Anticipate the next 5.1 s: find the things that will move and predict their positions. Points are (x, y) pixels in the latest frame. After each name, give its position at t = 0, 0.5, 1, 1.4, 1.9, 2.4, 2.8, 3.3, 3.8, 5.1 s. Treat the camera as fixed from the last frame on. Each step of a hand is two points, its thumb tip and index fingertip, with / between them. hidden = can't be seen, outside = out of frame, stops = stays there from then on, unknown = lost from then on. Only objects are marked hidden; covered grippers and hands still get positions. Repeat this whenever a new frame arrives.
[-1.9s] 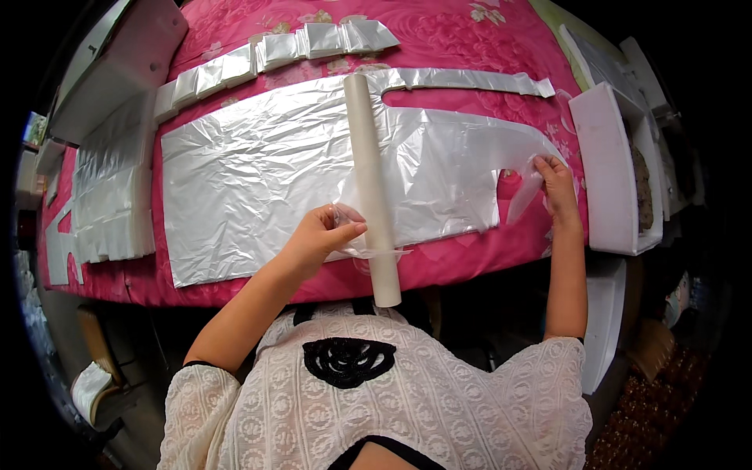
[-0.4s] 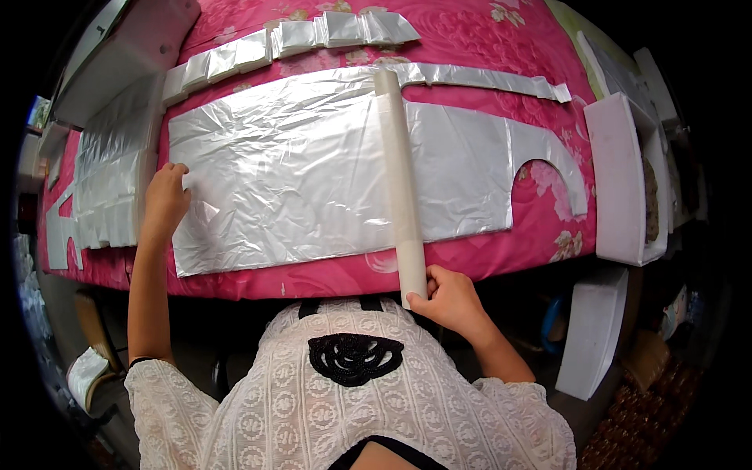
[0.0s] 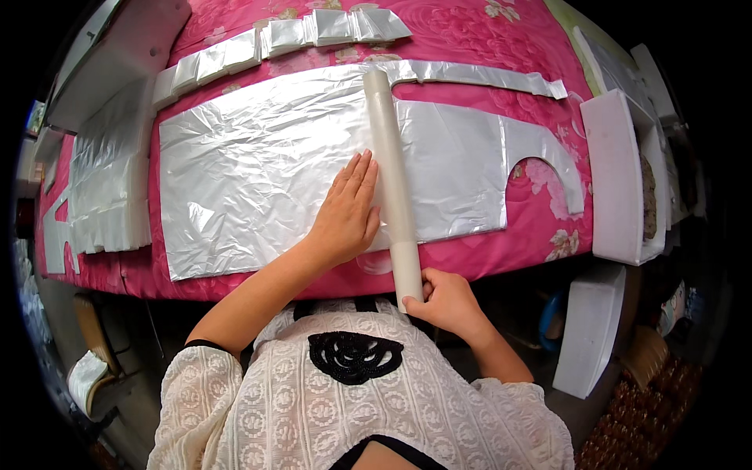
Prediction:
white plastic pipe: (394, 182) (387, 185) (389, 184) (389, 184) (389, 184) (360, 189) (220, 212) (187, 216) (203, 204) (276, 258)
thin translucent plastic apron: (294, 176) (288, 175) (285, 177) (274, 164) (248, 170) (251, 184) (208, 209) (179, 205) (191, 181) (288, 228)
left hand: (368, 207)/(372, 162) (371, 213)/(367, 169) (376, 214)/(369, 173) (376, 218)/(370, 178) (377, 223)/(372, 177) (256, 290)/(240, 253) (222, 317)/(204, 286) (226, 305)/(206, 288) (235, 309)/(241, 281) (271, 331)/(270, 313)
right hand: (405, 302)/(419, 291) (375, 134)/(392, 142) (511, 67)/(501, 56) (301, 78)/(303, 51) (209, 258)/(183, 214) (339, 243)/(319, 202) (226, 247)/(206, 219) (170, 233)/(157, 195) (165, 200)/(186, 169) (308, 153)/(319, 157)

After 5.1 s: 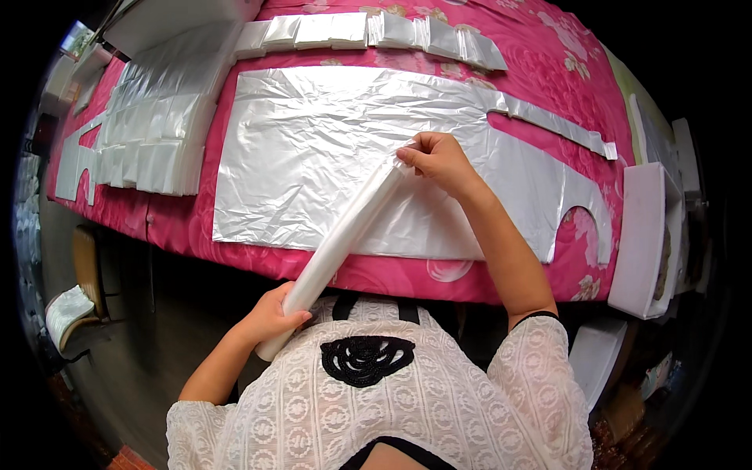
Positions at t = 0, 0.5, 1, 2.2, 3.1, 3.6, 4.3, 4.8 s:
white plastic pipe: (337, 243) (324, 294) (384, 203) (456, 171) (375, 120) stops
thin translucent plastic apron: (358, 217) (471, 160) (403, 170) (405, 180) (396, 206) (400, 215) (401, 209) (405, 169)
left hand: (310, 316)/(310, 298) (271, 341)/(286, 319) (360, 233)/(375, 204) (390, 297)/(404, 241) (369, 299)/(389, 272) (381, 304)/(394, 272) (377, 237)/(394, 207) (408, 242)/(405, 186)
right hand: (400, 151)/(406, 157) (536, 116)/(535, 121) (440, 103)/(444, 108) (486, 199)/(483, 168) (411, 209)/(390, 183) (420, 234)/(402, 215) (422, 227)/(412, 212) (414, 190)/(420, 202)

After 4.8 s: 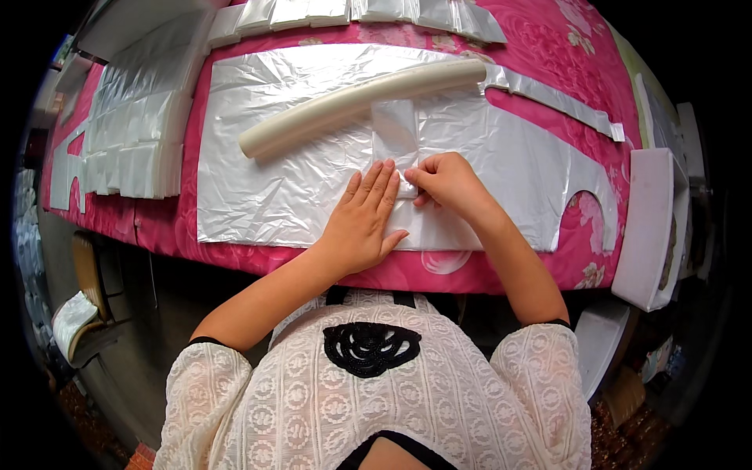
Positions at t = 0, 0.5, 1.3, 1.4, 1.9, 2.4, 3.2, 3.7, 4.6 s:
thin translucent plastic apron: (395, 153) (394, 148) (391, 197) (392, 185) (385, 172) (393, 169) (343, 206) (370, 230) (530, 47)
left hand: (400, 230)/(395, 172) (382, 212)/(386, 184) (376, 237)/(387, 206) (376, 225)/(376, 188) (371, 185)/(340, 142) (412, 213)/(387, 146) (315, 274)/(327, 272) (320, 270)/(319, 249) (352, 250)/(365, 225)
right hand: (405, 175)/(412, 187) (407, 187)/(397, 157) (416, 214)/(406, 206) (413, 201)/(411, 197) (400, 172)/(412, 186) (398, 172)/(414, 188) (302, 227)/(311, 179) (390, 218)/(393, 211) (435, 131)/(433, 90)

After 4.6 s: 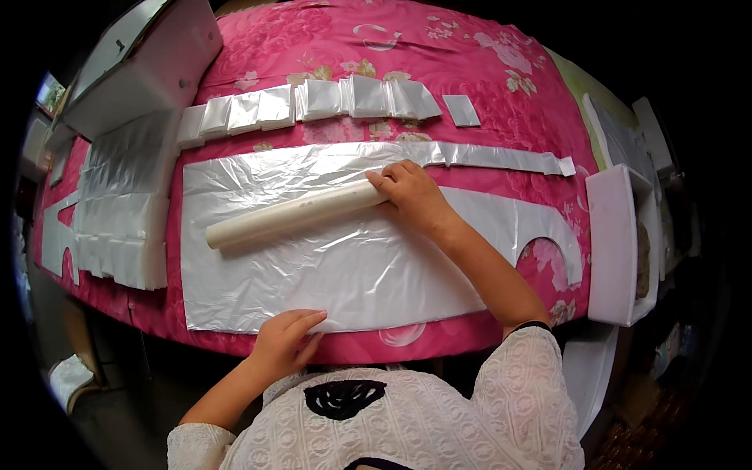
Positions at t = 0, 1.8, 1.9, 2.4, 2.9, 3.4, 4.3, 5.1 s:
white plastic pipe: (311, 208) (402, 263) (402, 263) (402, 263) (402, 263) (402, 263) (414, 263) (411, 263)
thin translucent plastic apron: (358, 241) (378, 257) (375, 258) (378, 258) (374, 256) (364, 250) (317, 242) (305, 235)
left hand: (317, 334)/(324, 313) (382, 273)/(384, 277) (383, 276)/(385, 280) (383, 283)/(381, 284) (387, 291)/(375, 294) (358, 287)/(354, 289) (394, 277)/(395, 236) (396, 282)/(392, 239)
right hand: (379, 216)/(372, 179) (408, 309)/(422, 280) (407, 305)/(420, 277) (505, 257)/(506, 253) (454, 286)/(456, 279) (454, 319)/(467, 311) (414, 360)/(428, 354) (524, 139)/(509, 127)

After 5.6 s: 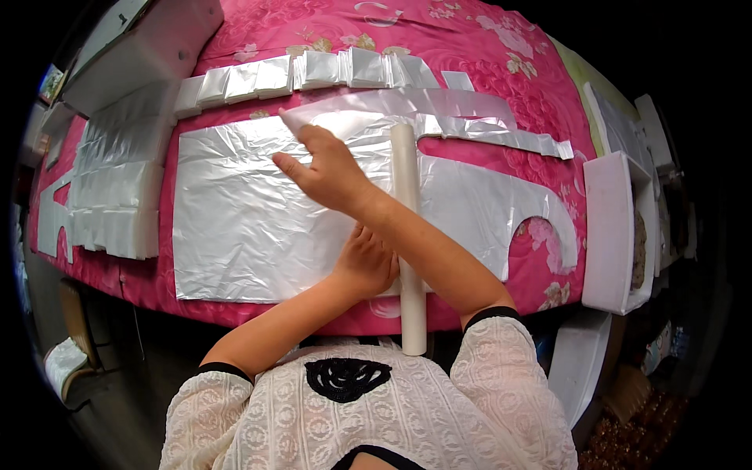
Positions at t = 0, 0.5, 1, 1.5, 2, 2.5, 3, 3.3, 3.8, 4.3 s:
white plastic pipe: (408, 235) (408, 235) (408, 235) (408, 235) (347, 240) (252, 236) (200, 244) (185, 249) (225, 226) (240, 228)
thin translucent plastic apron: (294, 206) (285, 202) (297, 206) (297, 205) (284, 207) (262, 214) (215, 215) (212, 208) (243, 186) (260, 188)
small clear plastic scrap: hidden hidden (331, 168) (541, 108) (512, 148) stops
left hand: (397, 253)/(394, 209) (390, 259)/(390, 213) (318, 246)/(289, 197) (308, 243)/(278, 195) (256, 261)/(225, 221) (235, 328)/(209, 291) (239, 335)/(226, 309) (202, 360)/(245, 324) (269, 321)/(262, 299) (257, 334)/(281, 305)
right hand: (284, 155)/(295, 113) (179, 277)/(166, 230) (328, 149)/(328, 144) (522, 158)/(539, 142) (317, 304)/(296, 272) (270, 255)/(242, 225) (185, 225)/(192, 179) (182, 218)/(176, 221) (247, 263)/(250, 235) (262, 288)/(253, 261)

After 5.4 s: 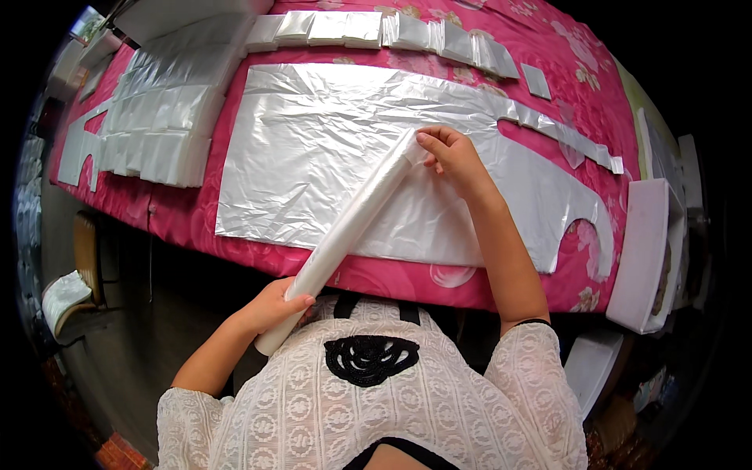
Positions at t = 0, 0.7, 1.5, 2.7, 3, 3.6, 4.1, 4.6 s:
white plastic pipe: (343, 235) (337, 269) (388, 201) (430, 206) (394, 160) (375, 105) stops
thin translucent plastic apron: (367, 206) (457, 168) (400, 170) (398, 177) (395, 191) (393, 200) (392, 202) (394, 207)
left hand: (316, 301)/(313, 299) (287, 333)/(296, 316) (358, 267)/(376, 223) (388, 301)/(407, 248) (399, 308)/(414, 260) (377, 299)/(402, 269) (361, 294)/(374, 281) (364, 238)/(385, 214)
right hand: (417, 136)/(416, 137) (519, 120)/(519, 124) (445, 108)/(447, 112) (458, 212)/(443, 185) (419, 169)/(394, 148) (406, 174)/(390, 148) (416, 242)/(392, 219) (415, 233)/(401, 214)

